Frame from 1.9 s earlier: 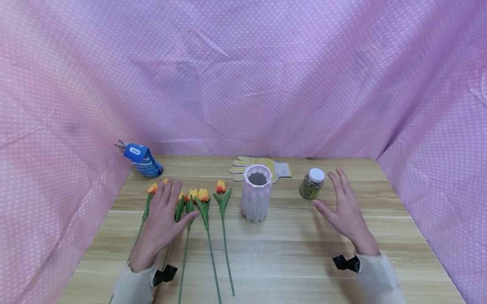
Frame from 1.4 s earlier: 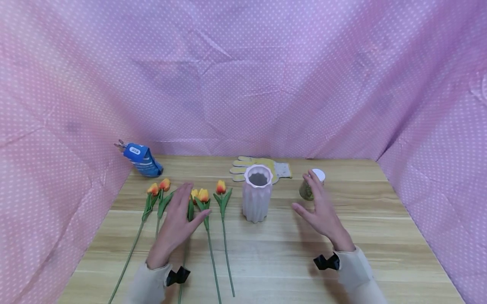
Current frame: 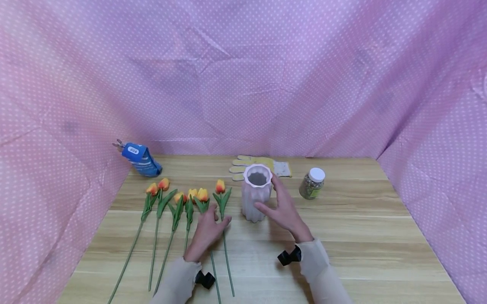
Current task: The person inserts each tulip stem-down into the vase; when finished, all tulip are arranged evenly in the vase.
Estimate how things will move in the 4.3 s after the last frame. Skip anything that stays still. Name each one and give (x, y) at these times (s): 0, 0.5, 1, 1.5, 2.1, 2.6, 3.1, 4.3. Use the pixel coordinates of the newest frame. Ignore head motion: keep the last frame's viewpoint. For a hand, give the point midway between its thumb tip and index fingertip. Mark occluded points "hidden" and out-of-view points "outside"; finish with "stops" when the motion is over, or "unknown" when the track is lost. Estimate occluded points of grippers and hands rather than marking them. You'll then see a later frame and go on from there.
yellow-orange tulip: (223, 225) (223, 225) (224, 224) (224, 224) (225, 222) (224, 219) (223, 214) (201, 205)
left hand: (221, 213) (223, 220) (225, 230) (224, 230) (225, 227) (224, 222) (222, 216) (200, 208)

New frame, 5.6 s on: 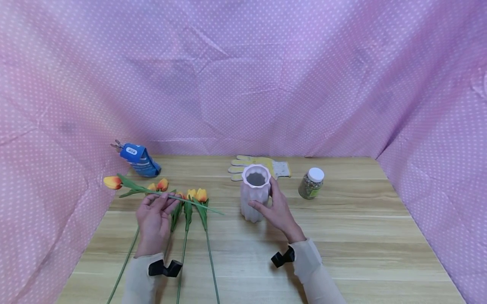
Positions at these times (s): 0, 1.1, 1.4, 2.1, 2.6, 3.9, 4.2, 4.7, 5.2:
yellow-orange tulip: (163, 195) (156, 179) (161, 174) (177, 161) (190, 155) (221, 157) (226, 155) (235, 149) (248, 147)
left hand: (160, 195) (150, 179) (154, 173) (172, 160) (191, 153) (226, 160) (230, 158) (239, 152) (251, 149)

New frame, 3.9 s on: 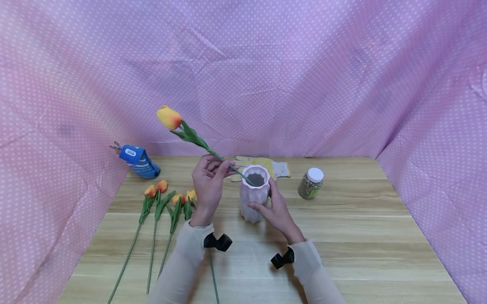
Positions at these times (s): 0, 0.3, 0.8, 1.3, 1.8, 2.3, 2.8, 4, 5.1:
yellow-orange tulip: (220, 158) (224, 156) (234, 150) (247, 148) (257, 151) (262, 166) (259, 170) stops
left hand: (224, 161) (229, 158) (238, 153) (249, 150) (259, 156) (262, 166) (262, 164) (202, 159) (195, 215)

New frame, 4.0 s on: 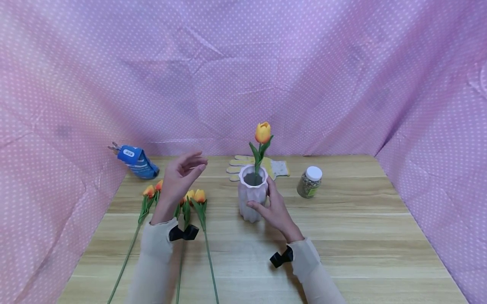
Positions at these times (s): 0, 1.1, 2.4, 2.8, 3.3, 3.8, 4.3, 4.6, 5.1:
yellow-orange tulip: (207, 239) (207, 239) (207, 239) (206, 237) (205, 236) (205, 233) (205, 230) (203, 228) (202, 226)
left hand: (200, 159) (194, 215) (207, 240) (206, 241) (206, 240) (206, 237) (205, 232) (204, 229) (203, 227)

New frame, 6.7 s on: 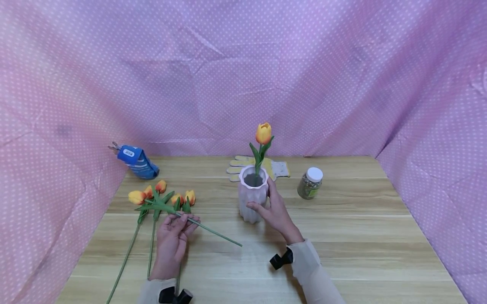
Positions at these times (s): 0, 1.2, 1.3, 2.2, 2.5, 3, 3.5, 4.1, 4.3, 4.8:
yellow-orange tulip: (183, 217) (164, 187) (164, 184) (181, 158) (191, 157) (207, 157) (213, 158) (210, 156) stops
left hand: (181, 216) (159, 184) (158, 180) (176, 156) (188, 154) (207, 155) (216, 157) (211, 154) stops

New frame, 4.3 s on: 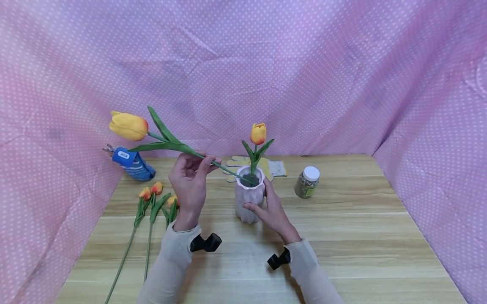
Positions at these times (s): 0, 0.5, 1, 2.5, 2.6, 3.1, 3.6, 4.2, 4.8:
yellow-orange tulip: (205, 159) (202, 159) (205, 160) (232, 146) (236, 147) (242, 155) (249, 169) stops
left hand: (206, 156) (203, 156) (205, 157) (236, 147) (239, 148) (246, 157) (247, 163) (228, 158) (183, 163)

